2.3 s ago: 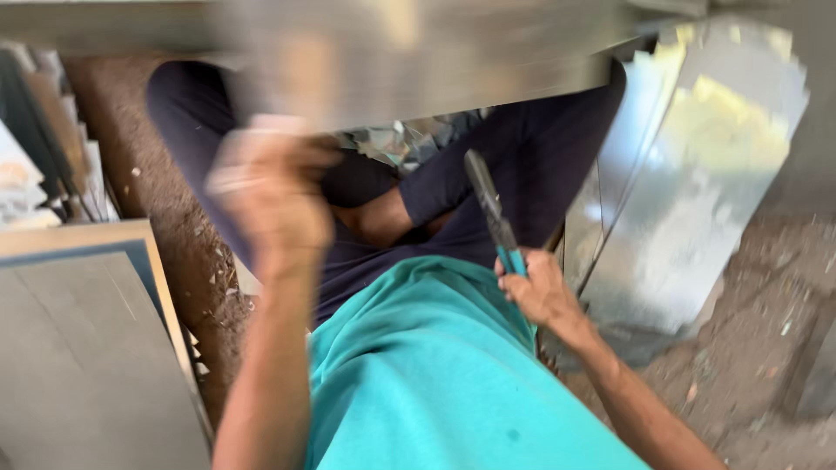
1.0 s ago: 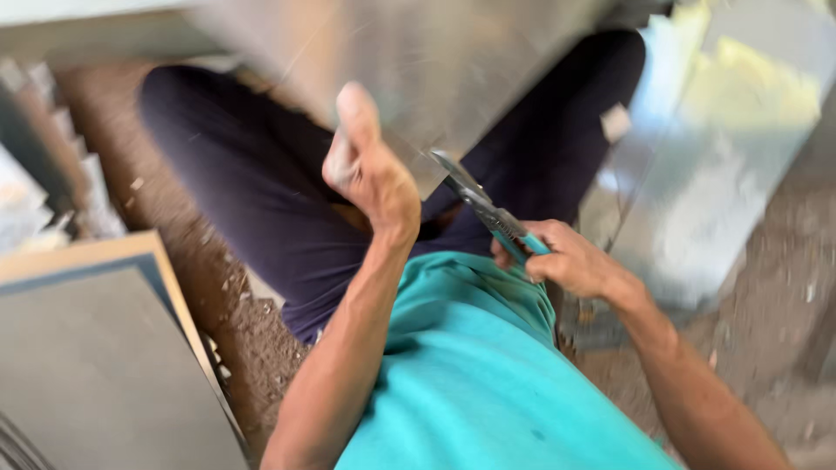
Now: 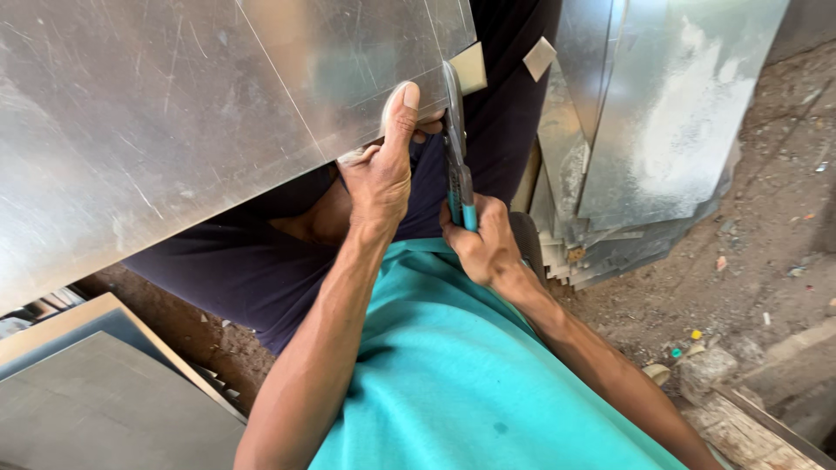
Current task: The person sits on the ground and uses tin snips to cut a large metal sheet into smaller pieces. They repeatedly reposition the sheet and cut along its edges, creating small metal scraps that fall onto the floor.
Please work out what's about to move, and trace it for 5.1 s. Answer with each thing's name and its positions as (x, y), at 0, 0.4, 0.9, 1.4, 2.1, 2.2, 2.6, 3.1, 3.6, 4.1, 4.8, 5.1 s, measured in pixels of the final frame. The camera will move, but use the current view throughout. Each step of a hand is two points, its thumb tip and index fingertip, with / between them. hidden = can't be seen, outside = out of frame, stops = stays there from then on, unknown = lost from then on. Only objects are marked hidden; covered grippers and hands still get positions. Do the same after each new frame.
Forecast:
tin snips with teal handles: (458, 163) (477, 180) (455, 196) (365, 204) (363, 196) (366, 194) (397, 209) (452, 158) (457, 148) (448, 160) (348, 206) (354, 190)
shiny scratched metal sheet: (209, 104) (187, 94) (143, 112) (320, 50) (314, 64) (315, 63) (225, 120) (206, 109) (205, 111) (157, 117) (316, 71) (326, 63)
left hand: (409, 104)/(412, 93) (419, 85)/(416, 83) outside/(7, 259) (237, 202)/(241, 183) (248, 206)/(254, 191) (247, 205)/(255, 195) (136, 168)/(209, 181) (399, 97)/(399, 82) (373, 98)/(374, 90) (205, 158)/(218, 134) (237, 187)/(241, 174) (246, 189)/(250, 180)
right hand: (455, 234)/(450, 232) (495, 233)/(490, 226) (474, 256)/(470, 253) (409, 284)/(386, 258) (411, 264)/(394, 248) (413, 258)/(406, 251) (448, 256)/(429, 245) (463, 244)/(437, 202) (476, 206)/(479, 200) (485, 221)/(480, 217) (389, 278)/(358, 246) (398, 262)/(381, 248)

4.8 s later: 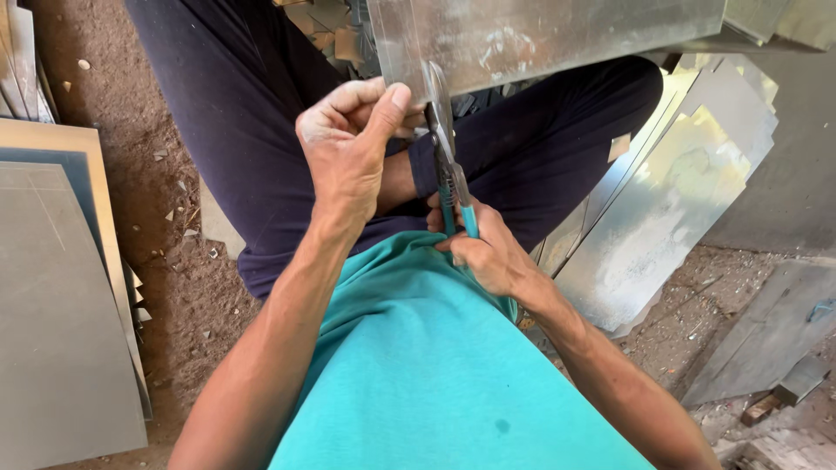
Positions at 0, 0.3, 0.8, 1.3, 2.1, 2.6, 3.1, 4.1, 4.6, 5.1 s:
tin snips with teal handles: (449, 167) (458, 158) (485, 186) (545, 180) (535, 168) (511, 199) (535, 185) (468, 189) (457, 167) (462, 162)
shiny scratched metal sheet: (536, 37) (548, 35) (497, 34) (421, 14) outside outside hidden hidden hidden hidden
left hand: (397, 94)/(399, 87) (401, 101)/(401, 97) outside/(412, 39) (567, 99)/(562, 98) (487, 73)/(483, 84) (387, 54)/(371, 16) outside (397, 96)/(401, 86) (396, 98)/(402, 94) (401, 107)/(407, 105)
right hand: (458, 245)/(431, 209) (467, 236)/(448, 220) (499, 252)/(486, 235) (521, 248)/(507, 207) (550, 231)/(549, 225) (510, 250)/(506, 244) (525, 245)/(520, 241) (487, 267)/(462, 241) (476, 250)/(444, 209) (471, 235)/(462, 230)

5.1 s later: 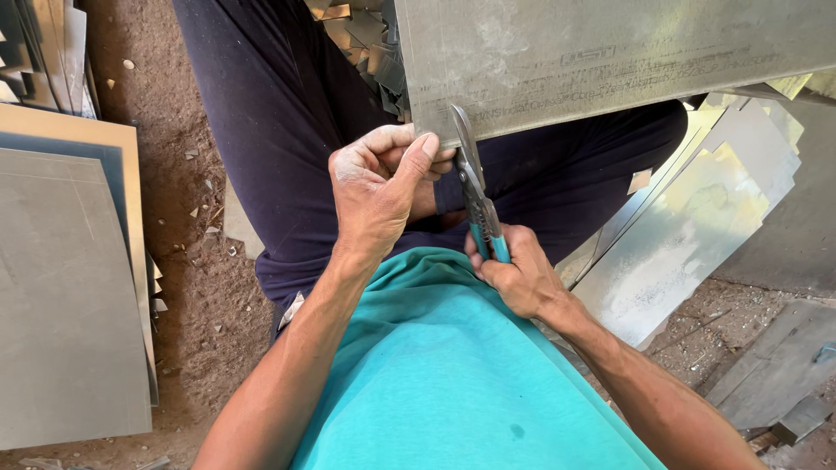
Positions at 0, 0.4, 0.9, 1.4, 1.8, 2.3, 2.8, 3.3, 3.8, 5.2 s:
tin snips with teal handles: (478, 196) (487, 197) (556, 209) (559, 205) (566, 234) (524, 219) (480, 180) (485, 187) (564, 217) (533, 214)
dull grey metal sheet with printed text: (601, 55) (541, 57) (429, 33) (441, 41) (403, 21) (549, 44) (580, 71) (586, 87) (401, 39) (430, 9)
left hand: (428, 144)/(433, 142) (412, 26)/(412, 93) (570, 139)/(563, 141) (575, 145)/(567, 144) (593, 142)/(567, 138) (361, 63)/(385, 60) (454, 114)/(453, 109) (468, 27)/(440, 81) (557, 132)/(551, 133) (220, 34)/(266, 15)
right hand: (483, 267)/(474, 261) (508, 272)/(493, 260) (529, 275)/(516, 237) (529, 262)/(519, 257) (553, 279)/(549, 276) (519, 285)/(507, 276) (480, 265)/(460, 225) (486, 258)/(480, 257) (535, 279)/(522, 243) (537, 271)/(534, 266)

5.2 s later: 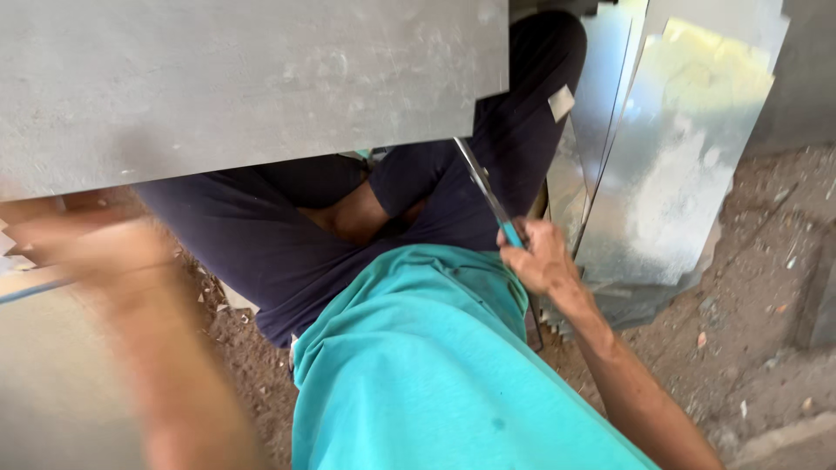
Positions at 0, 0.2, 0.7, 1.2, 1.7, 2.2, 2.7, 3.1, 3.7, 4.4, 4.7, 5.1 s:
tin snips with teal handles: (489, 193) (490, 197) (376, 208) (372, 199) (512, 195) (502, 176) (500, 178) (497, 173) (412, 201) (404, 190) (447, 198) (509, 179)
dull grey metal sheet with printed text: (248, 81) (279, 66) (408, 52) (389, 63) (272, 80) (300, 99) (293, 99) (261, 98) (367, 73) (386, 77) (364, 85) (282, 96)
left hand: (105, 173)/(142, 136) (94, 179)/(111, 145) (285, 177)/(285, 164) (268, 161)/(278, 168) (405, 124)/(425, 140) (467, 125)/(471, 122) (448, 103)/(449, 114) (388, 147)/(394, 164) (301, 167)/(302, 154) (304, 159)/(313, 163) (288, 92)/(326, 136) (470, 108)/(475, 107)
right hand: (511, 248)/(509, 243) (496, 259)/(490, 255) (407, 281)/(379, 250) (402, 267)/(402, 265) (511, 268)/(488, 235) (501, 251)/(482, 219) (526, 225)/(521, 214) (519, 238)/(514, 236) (444, 278)/(422, 252) (439, 256)/(437, 255) (487, 265)/(458, 249) (501, 255)/(480, 222)

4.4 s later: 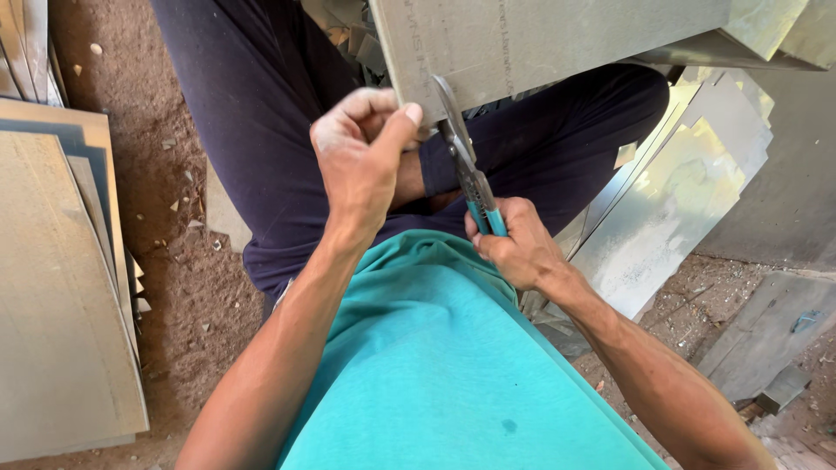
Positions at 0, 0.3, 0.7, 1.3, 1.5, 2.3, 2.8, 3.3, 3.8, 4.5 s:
tin snips with teal handles: (469, 167) (506, 189) (557, 193) (560, 179) (550, 193) (532, 183) (516, 197) (512, 178) (483, 190) (474, 158)
dull grey metal sheet with printed text: (536, 46) (510, 44) (399, 21) (397, 39) (391, 25) outside hidden hidden hidden hidden
metal sheet with white stains: hidden hidden hidden hidden hidden outside outside outside outside (625, 6)
left hand: (411, 94)/(412, 103) (438, 17)/(441, 80) (564, 112)/(561, 113) (570, 117)/(562, 110) (548, 107)/(530, 98) outside outside outside (422, 83)/(418, 64) (438, 82)/(436, 74)
right hand: (481, 243)/(477, 241) (526, 265)/(497, 242) (530, 261)/(515, 224) (534, 239)/(523, 236) (557, 242)/(553, 235) (521, 244)/(515, 238) (511, 258)/(504, 252) (508, 239)/(502, 232) (490, 263)/(471, 233) (478, 238)/(457, 211)

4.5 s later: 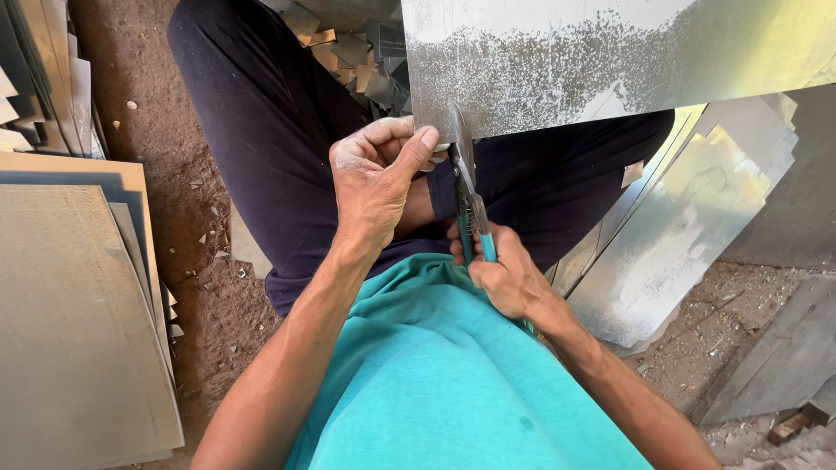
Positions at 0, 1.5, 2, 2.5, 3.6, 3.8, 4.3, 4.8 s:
tin snips with teal handles: (470, 196) (547, 207) (554, 234) (527, 216) (486, 188) (526, 226) (548, 203) (553, 198)
metal sheet with white stains: (601, 59) (394, 68) (356, 49) (475, 51) (570, 88) (525, 86) (384, 66) (379, 69)
left hand: (432, 135)/(431, 127) (549, 149)/(547, 144) (548, 143)/(524, 123) (340, 86)/(339, 100) (454, 39)/(436, 93) (459, 65)/(459, 74) (558, 138)/(553, 138) (555, 138)/(550, 131)
right hand: (476, 269)/(456, 244) (523, 267)/(514, 258) (547, 270)/(543, 264) (523, 279)/(515, 276) (494, 255)/(492, 257) (538, 276)/(522, 263) (524, 269)/(512, 231) (529, 251)/(522, 252)

